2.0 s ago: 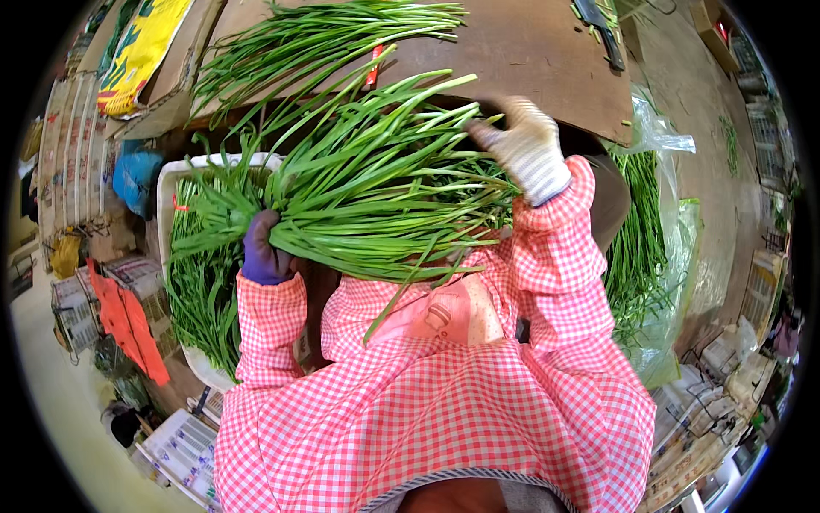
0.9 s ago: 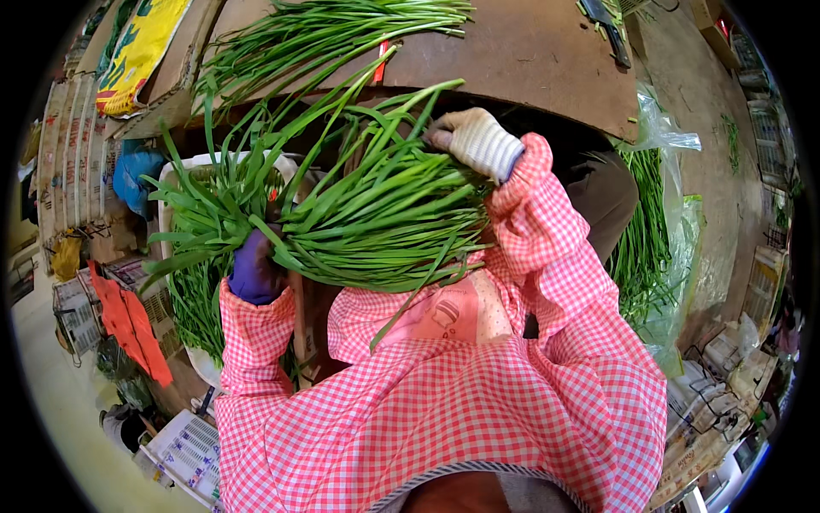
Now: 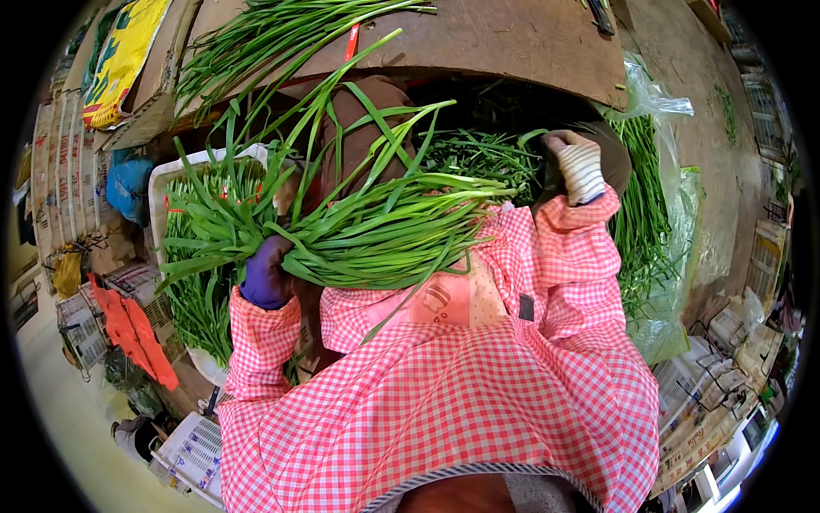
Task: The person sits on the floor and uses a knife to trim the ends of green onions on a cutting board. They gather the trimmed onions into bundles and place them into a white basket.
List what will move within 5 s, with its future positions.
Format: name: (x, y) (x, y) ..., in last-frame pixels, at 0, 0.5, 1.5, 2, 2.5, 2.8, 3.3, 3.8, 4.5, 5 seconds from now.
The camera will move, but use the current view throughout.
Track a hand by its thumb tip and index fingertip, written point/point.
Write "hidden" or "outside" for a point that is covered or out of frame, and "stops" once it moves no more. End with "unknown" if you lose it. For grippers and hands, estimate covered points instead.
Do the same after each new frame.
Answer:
bunch of green onions: (346, 228) (343, 231) (339, 210) (341, 210) (340, 206) (338, 208) (310, 223) (322, 232) (328, 223) (325, 226)
left hand: (308, 259)/(299, 242) (305, 257)/(292, 240) (280, 221)/(280, 211) (283, 241)/(279, 222) (261, 218)/(261, 205) (258, 216)/(256, 211) (242, 237)/(242, 217) (227, 245)/(242, 225) (258, 220)/(256, 217) (258, 213)/(255, 212)
right hand: (545, 138)/(542, 137) (446, 129)/(452, 122) (475, 140)/(466, 137) (633, 145)/(625, 143) (462, 160)/(459, 131) (508, 152)/(502, 137) (562, 132)/(564, 116) (514, 126)/(516, 116) (461, 159)/(462, 153) (403, 183)/(415, 171)

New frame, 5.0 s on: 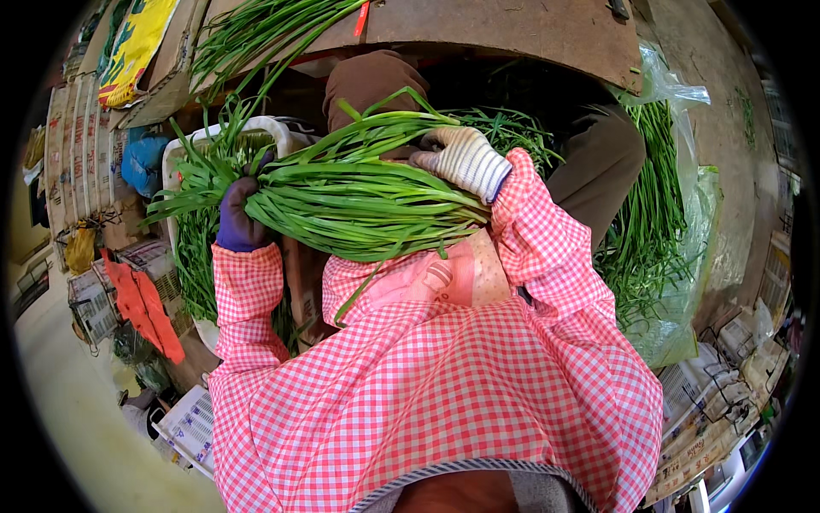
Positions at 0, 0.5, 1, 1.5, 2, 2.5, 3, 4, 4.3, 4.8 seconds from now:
bunch of green onions: (331, 199) (332, 195) (338, 191) (338, 192) (310, 164) (478, 84) (533, 47) (532, 52) (534, 43) (503, 42)
left hand: (265, 185)/(263, 184) (264, 193)/(262, 187) (262, 187)/(264, 182) (266, 180)/(268, 175) (234, 139)/(238, 127) outside (427, 66)/(427, 50) (488, 115)/(513, 116) (521, 143)/(526, 136) (482, 113)/(509, 112)
right hand: (410, 157)/(423, 147) (398, 142)/(407, 137) (460, 109)/(461, 101) (505, 103)/(518, 103) (414, 223)/(422, 158) (428, 202)/(429, 167) (499, 121)/(496, 104) (535, 103)/(531, 115) (513, 112)/(529, 119) (523, 98)/(522, 101)

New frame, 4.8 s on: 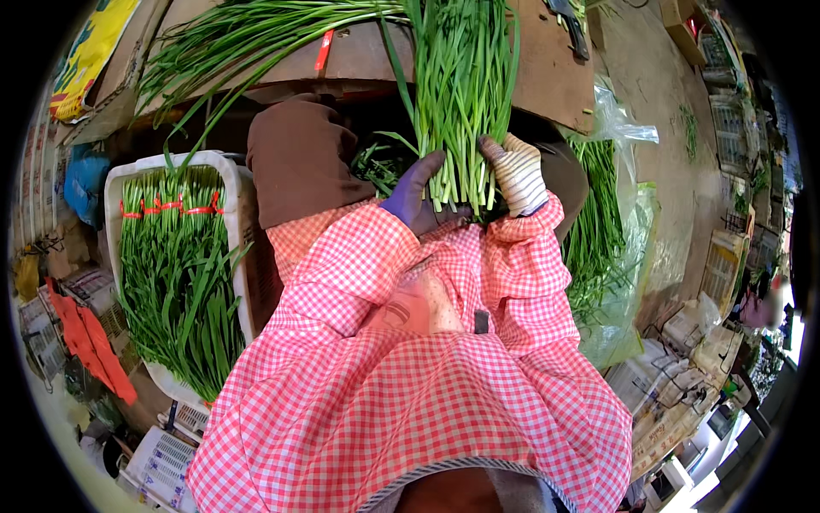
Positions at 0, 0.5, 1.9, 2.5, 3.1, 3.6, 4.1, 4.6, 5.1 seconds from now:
bunch of green onions: (464, 83) (457, 87) (461, 63) (460, 66) (460, 80) (468, 68) (465, 72) (468, 70) (463, 77)
left hand: (436, 156)/(462, 154) (446, 160)/(445, 153) (469, 182)/(465, 178) (453, 177)/(466, 170) (459, 176)/(465, 174) (472, 185)/(469, 174) (449, 156)/(468, 150) (444, 147)/(465, 161) (459, 169)/(464, 165)
right hand: (478, 142)/(475, 142) (476, 145)/(472, 137) (439, 136)/(453, 134) (541, 152)/(529, 146) (574, 298)/(577, 300) (447, 138)/(469, 144) (461, 144)/(466, 139) (478, 155)/(479, 140) (511, 203)/(514, 197)

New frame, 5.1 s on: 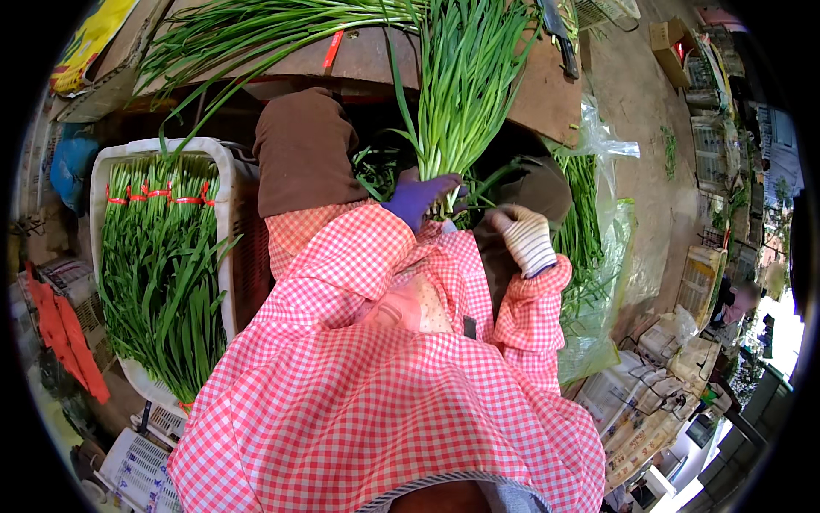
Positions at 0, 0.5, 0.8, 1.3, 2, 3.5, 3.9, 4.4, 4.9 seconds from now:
left hand: (453, 175)/(457, 172) (428, 172)/(446, 168) (452, 186)/(449, 177) (424, 165)/(447, 166) (442, 206)/(448, 184) (439, 188)/(444, 186) (423, 161)/(448, 165) (439, 180)/(455, 176) (459, 217)/(465, 195)
right hand: (500, 211)/(502, 206) (468, 167)/(468, 156) (456, 165)/(458, 153) (464, 156)/(461, 163) (470, 165)/(464, 162) (531, 198)/(529, 199) (467, 174)/(474, 181) (472, 164)/(471, 169) (475, 154)/(477, 166)

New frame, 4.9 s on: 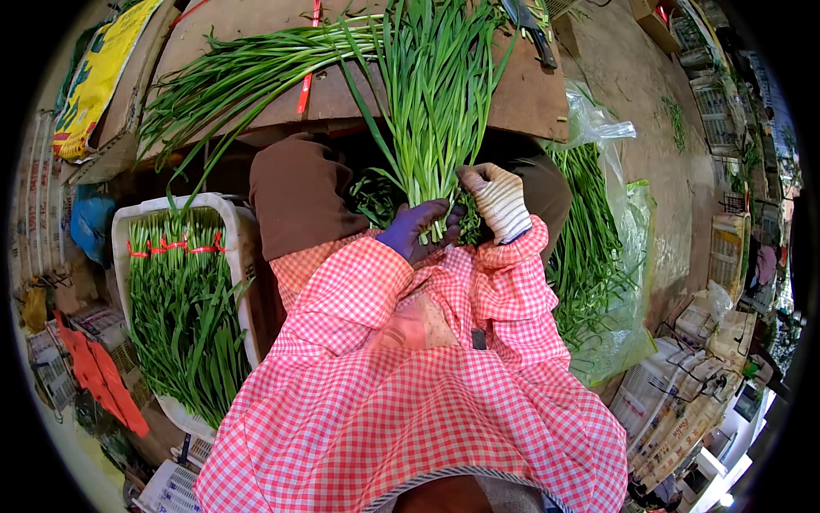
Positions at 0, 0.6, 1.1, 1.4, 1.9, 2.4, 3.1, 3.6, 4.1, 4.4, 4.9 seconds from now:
bunch of green onions: (436, 105) (435, 97) (452, 91) (484, 121) (468, 109) (452, 112) stops
left hand: (455, 235)/(456, 211) (445, 227)/(440, 201) (444, 204)/(434, 185) (465, 227)/(453, 184) (454, 200)/(453, 197) (420, 171)/(454, 183) (433, 200)/(456, 199) (433, 199)/(457, 196) (450, 208)/(461, 207) (442, 207)/(453, 209) (447, 223)/(456, 210)
right hand: (460, 169)/(467, 179) (465, 193)/(470, 202) (456, 207)/(475, 175) (446, 197)/(447, 187) (443, 191)/(447, 176) (467, 158)/(451, 181) (433, 174)/(446, 165) (467, 161)/(465, 160) (447, 177)/(447, 172) (438, 191)/(439, 181) (449, 186)/(461, 179)

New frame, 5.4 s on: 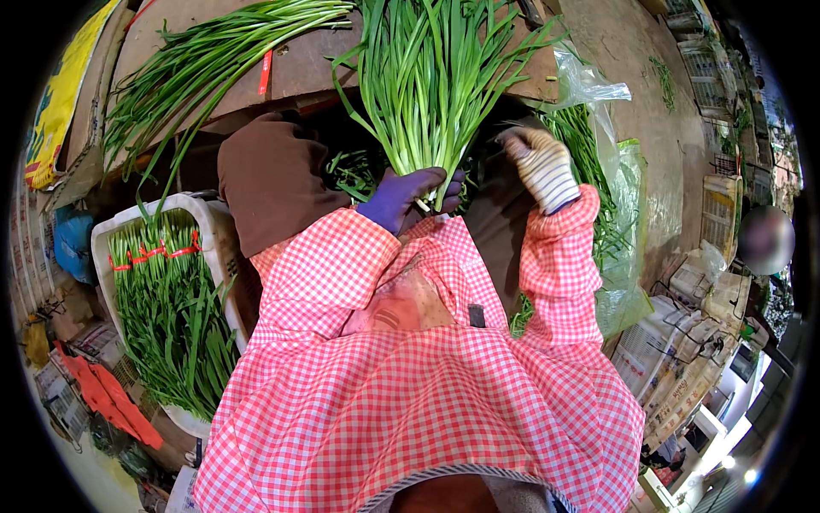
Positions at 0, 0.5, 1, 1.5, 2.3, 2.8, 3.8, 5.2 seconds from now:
bunch of green onions: (429, 90) (426, 92) (426, 92) (425, 80) (436, 65) (446, 68) (441, 72) (460, 67)
left hand: (442, 174)/(451, 165) (441, 180)/(447, 158) (438, 178)/(448, 158) (448, 186)/(457, 175) (461, 191)/(455, 162) (460, 188)/(464, 170) (458, 178)/(455, 170) (476, 185)/(471, 162)
right hand: (506, 137)/(505, 133) (475, 129)/(477, 135) (475, 140)/(476, 146) (453, 199)/(448, 195) (422, 156)/(443, 153) (463, 163)/(461, 163) (479, 119)/(491, 123) (466, 137)/(472, 139)

